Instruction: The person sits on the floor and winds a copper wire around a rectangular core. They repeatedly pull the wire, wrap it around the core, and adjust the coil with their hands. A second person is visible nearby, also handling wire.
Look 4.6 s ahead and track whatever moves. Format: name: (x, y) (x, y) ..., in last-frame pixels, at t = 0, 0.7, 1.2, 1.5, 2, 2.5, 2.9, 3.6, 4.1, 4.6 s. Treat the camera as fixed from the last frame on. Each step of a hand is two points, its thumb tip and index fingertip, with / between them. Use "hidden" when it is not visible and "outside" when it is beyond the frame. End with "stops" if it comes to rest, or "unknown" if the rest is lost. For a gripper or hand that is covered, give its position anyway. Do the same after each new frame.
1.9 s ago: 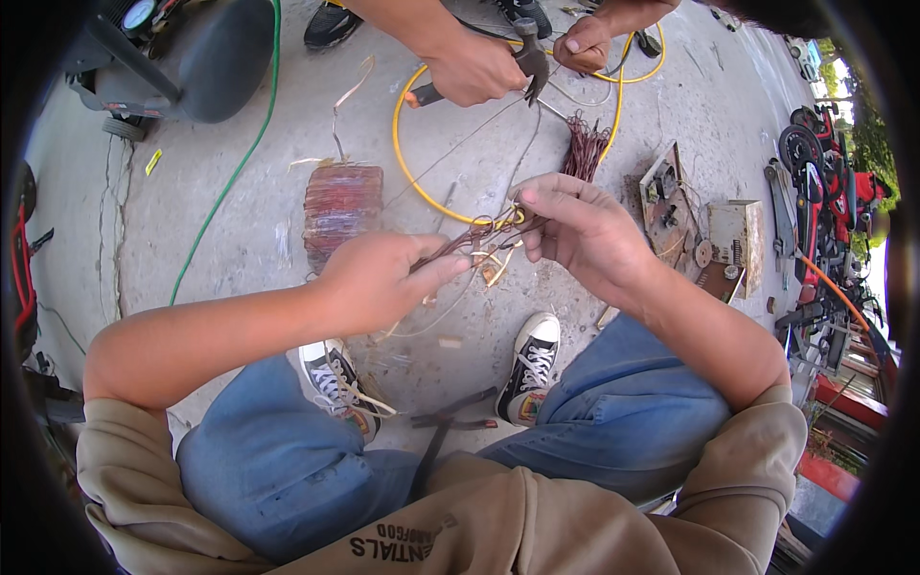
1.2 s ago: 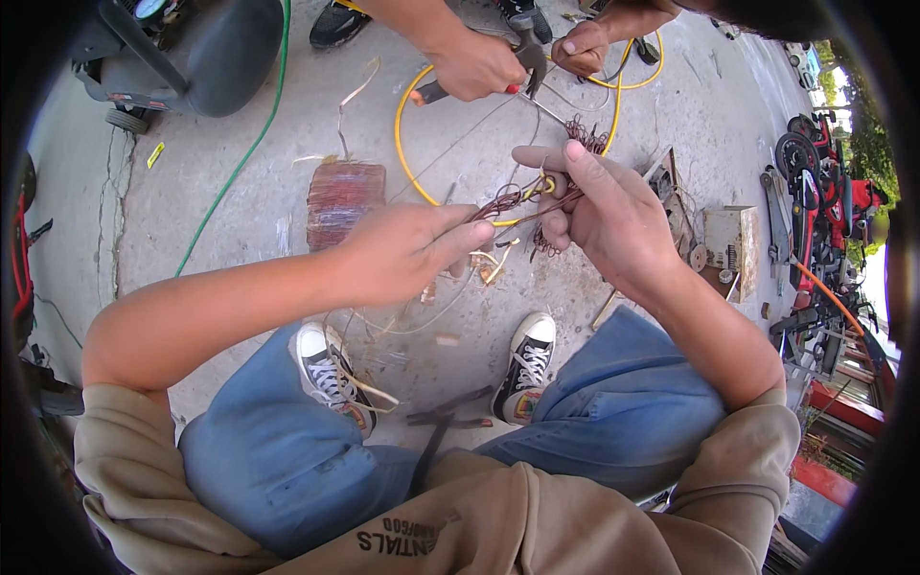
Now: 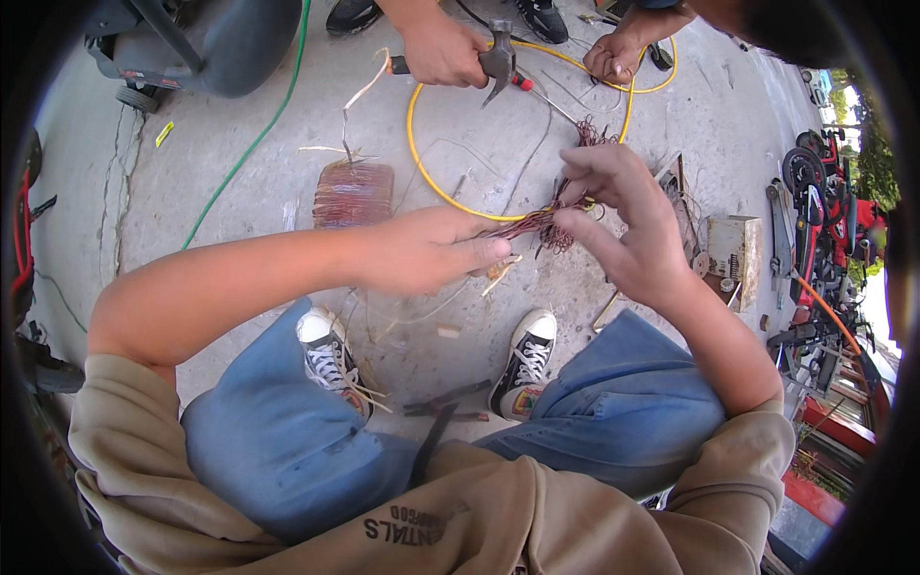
thin twisted copper wire bundle: (529, 223) (499, 245) (501, 271) (485, 264) (501, 271) (496, 286) (491, 263) (483, 276) (442, 307) (264, 207)
left hand: (516, 244)/(489, 270) (474, 257)/(449, 242) (474, 276)/(448, 262) (454, 269)/(434, 250) (479, 268)/(459, 276) (468, 274)/(452, 288) (454, 263)/(430, 256) (461, 277)/(437, 273) (408, 311)/(386, 298) (243, 220)/(248, 213)
right hand: (563, 215)/(562, 178) (506, 264)/(520, 264) (500, 291)/(534, 285) (496, 278)/(522, 322) (512, 289)/(532, 260) (513, 307)/(548, 288) (509, 254)/(532, 301) (500, 291)/(536, 281) (492, 305)/(513, 331) (493, 262)/(503, 282)

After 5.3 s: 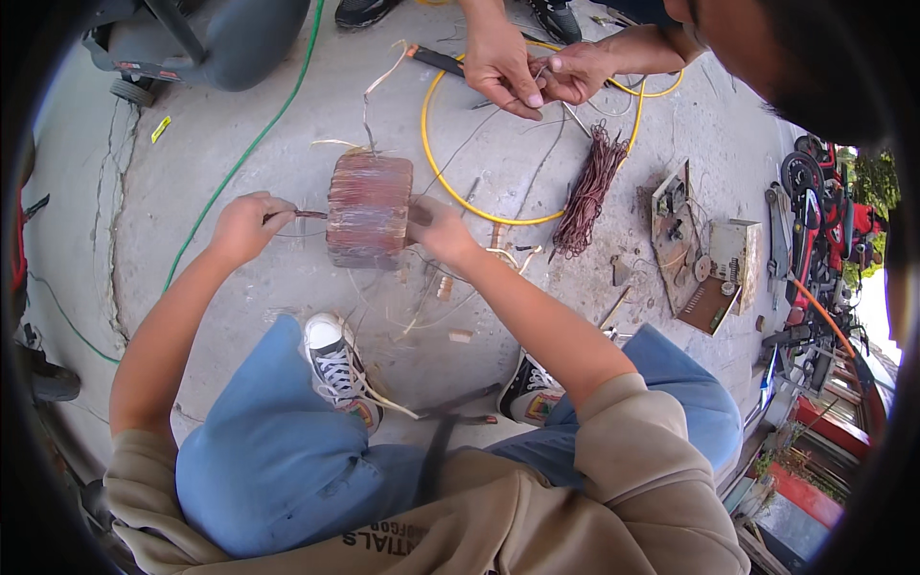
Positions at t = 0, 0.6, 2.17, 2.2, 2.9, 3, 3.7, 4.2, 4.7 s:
thin twisted copper wire bundle: (308, 214) (318, 187) (303, 237) (291, 255) (379, 264) (389, 273) (350, 268) (291, 217) (327, 211)
left hand: (288, 217)/(287, 212) (322, 197)/(326, 185) (320, 208)/(350, 222) (327, 222)/(350, 237) (370, 287)/(372, 267) (368, 289)/(375, 263) (349, 275)/(350, 241) (279, 228)/(282, 220) (336, 218)/(341, 208)
right hand: (404, 224)/(400, 208) (420, 216)/(420, 209) (358, 282)/(339, 226) (353, 278)/(325, 218) (372, 271)/(417, 280) (381, 249)/(417, 300) (354, 266)/(377, 273) (459, 198)/(453, 205) (402, 216)/(397, 205)

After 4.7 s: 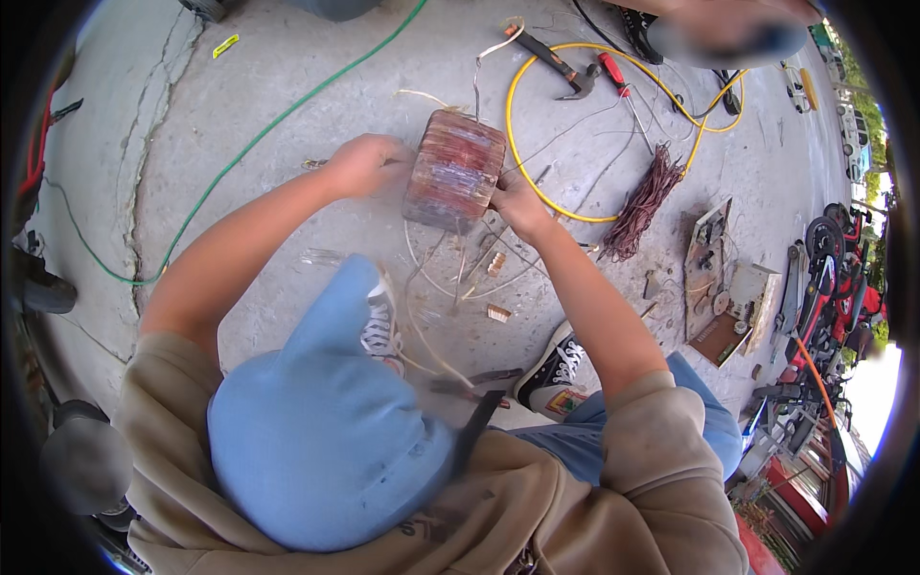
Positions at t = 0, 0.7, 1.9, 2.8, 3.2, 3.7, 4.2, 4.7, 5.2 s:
thin twisted copper wire bundle: (395, 162) (630, 216) (385, 126) (349, 118) (392, 172) (535, 198) (688, 136) (449, 110) (392, 166)
rectangular copper-wound core: (454, 171) (448, 180) (428, 175) stops
left hand: (404, 171)/(410, 163) (446, 141)/(455, 122) (410, 141)/(420, 159) (340, 153)/(351, 155) (389, 180)/(391, 171) (400, 146)/(410, 118) (546, 239)/(536, 138) (358, 35)/(413, 28) (403, 129)/(410, 151)
right hand: (471, 184)/(466, 173) (702, 253)/(700, 248) (388, 136)/(395, 52) (525, 136)/(517, 141) (479, 186)/(473, 174) (582, 210)/(581, 207) (861, 348)/(866, 313) (591, 181)/(584, 164) (379, 178)/(356, 132)

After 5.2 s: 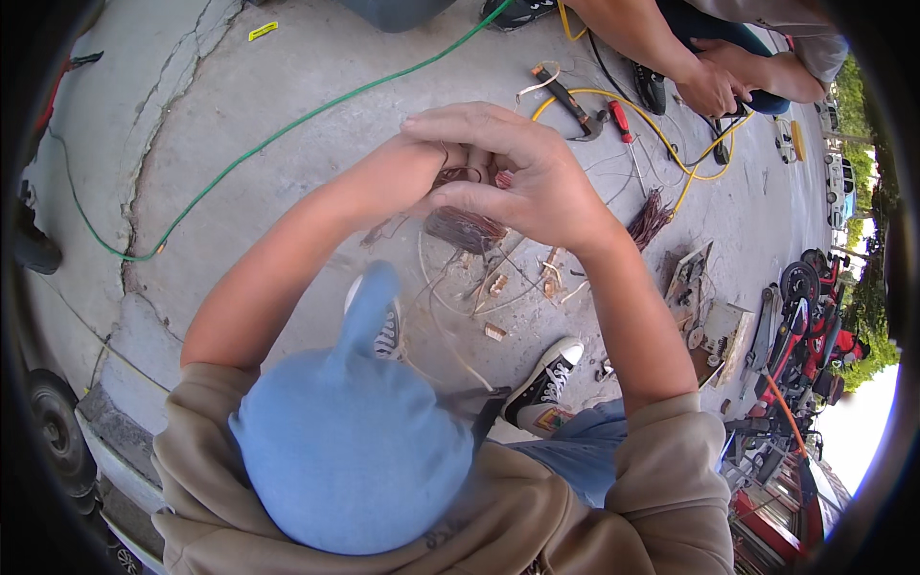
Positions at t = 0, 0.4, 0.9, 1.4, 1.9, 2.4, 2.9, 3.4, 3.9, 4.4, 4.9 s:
thin twisted copper wire bundle: (446, 180) (431, 168) (418, 182) (353, 183) (518, 218) (611, 306) (597, 248) (570, 267) (543, 313) (523, 331) (543, 341)
rectangular copper-wound core: (469, 216) (469, 216) (469, 216) (469, 216) (469, 216) (521, 237) (517, 333) stops
left hand: (462, 147)/(464, 169) (455, 148)/(462, 160) (408, 179)/(402, 191) (431, 196)/(434, 190) (437, 173)/(447, 167) (482, 242)/(523, 192) (554, 267)/(528, 244) (537, 316)/(517, 306) (538, 375)/(526, 306) (542, 344)/(522, 355) (546, 414)/(535, 329)
right hand: (446, 188)/(435, 142) (497, 136)/(500, 134) (517, 215)/(511, 206) (484, 213)/(484, 196) (503, 218)/(503, 211) (647, 344)/(658, 344) (672, 273)/(651, 288) (635, 360)/(659, 328) (567, 327)/(573, 300) (568, 385)/(563, 362) (550, 349)/(565, 349)

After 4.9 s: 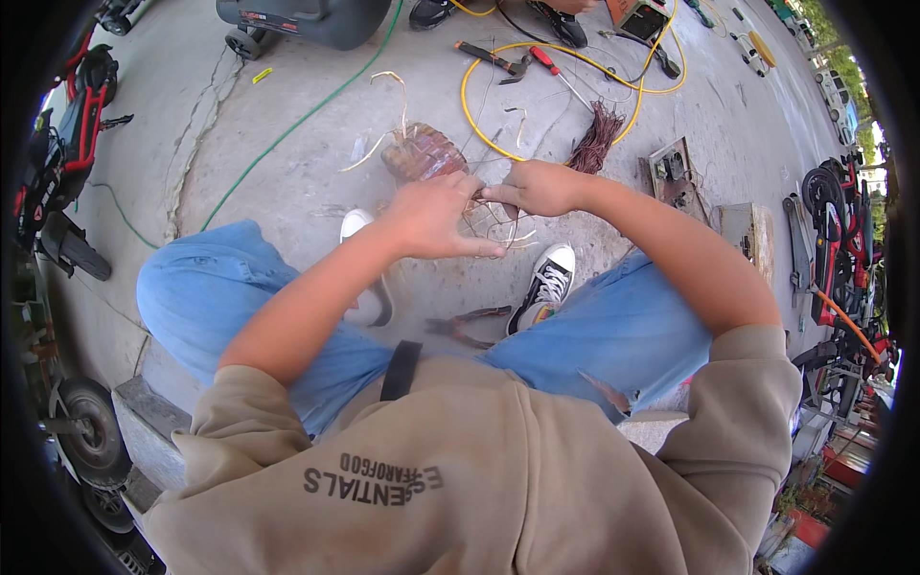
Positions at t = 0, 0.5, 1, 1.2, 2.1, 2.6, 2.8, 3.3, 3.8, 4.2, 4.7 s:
thin twisted copper wire bundle: (479, 194) (488, 200) (503, 217) (501, 204) (497, 220) (492, 253) (496, 269) (383, 210) (358, 244) (337, 190) (371, 164)
rectangular copper-wound core: (425, 158) (425, 158) (425, 158) (425, 158) (425, 158) (425, 158) (425, 158) (425, 158) (419, 158) (421, 148) (412, 126)
left hand: (499, 257)/(472, 190) (478, 191)/(470, 218) (487, 194)/(469, 200) (486, 186)/(473, 192) (505, 199)/(475, 216) (478, 225)/(454, 229) (480, 248)/(463, 248) (375, 237)/(380, 241) (366, 262)/(370, 253) (325, 196)/(330, 201) (358, 163)/(363, 166)
right hand: (487, 199)/(517, 214) (496, 204)/(486, 176) (497, 227)/(508, 244) (502, 225)/(509, 212) (498, 235)/(514, 222) (498, 243)/(510, 269) (498, 255)/(512, 287) (493, 207)/(497, 172) (433, 170)/(449, 171) (425, 152)/(451, 164) (410, 119)/(441, 146)

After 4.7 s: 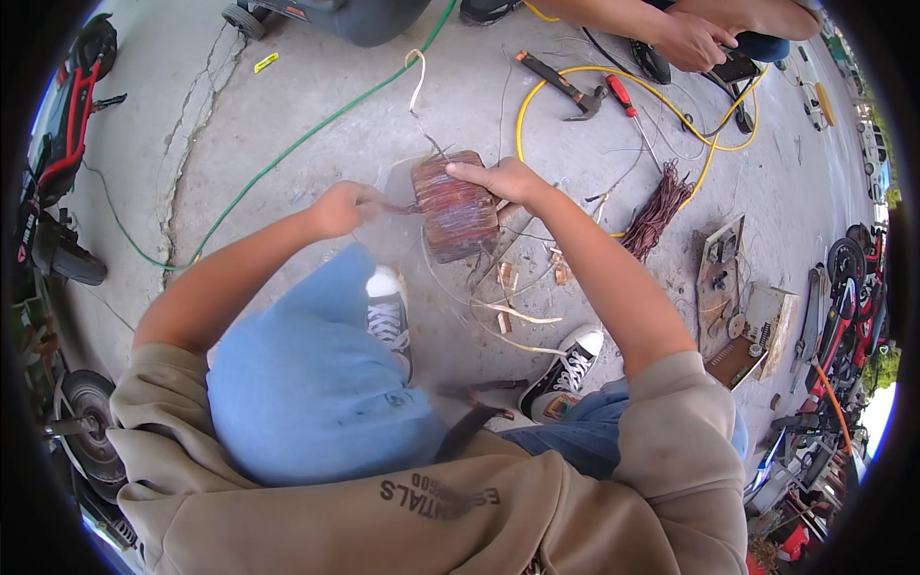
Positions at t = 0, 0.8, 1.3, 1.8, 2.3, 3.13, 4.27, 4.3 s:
thin twisted copper wire bundle: (395, 208) (536, 179) (625, 83) (433, 7) (331, 133) (283, 155) (513, 180) (512, 179)
rectangular copper-wound core: (456, 206) (453, 176) (460, 183) (437, 174) stops
left hand: (379, 208)/(385, 209) (410, 170)/(426, 172) (407, 134)/(427, 150) (460, 70)/(431, 29) (214, 76)/(220, 78) (144, 160)/(153, 134) (434, 185)/(431, 183) (437, 185)/(435, 182)
right hand: (452, 169)/(483, 191) (591, 171)/(596, 183) (755, 146)/(746, 174) (729, 65)/(710, 116) (411, 192)/(423, 202) (353, 181)/(360, 174) (513, 174)/(506, 174) (509, 171)/(503, 168)

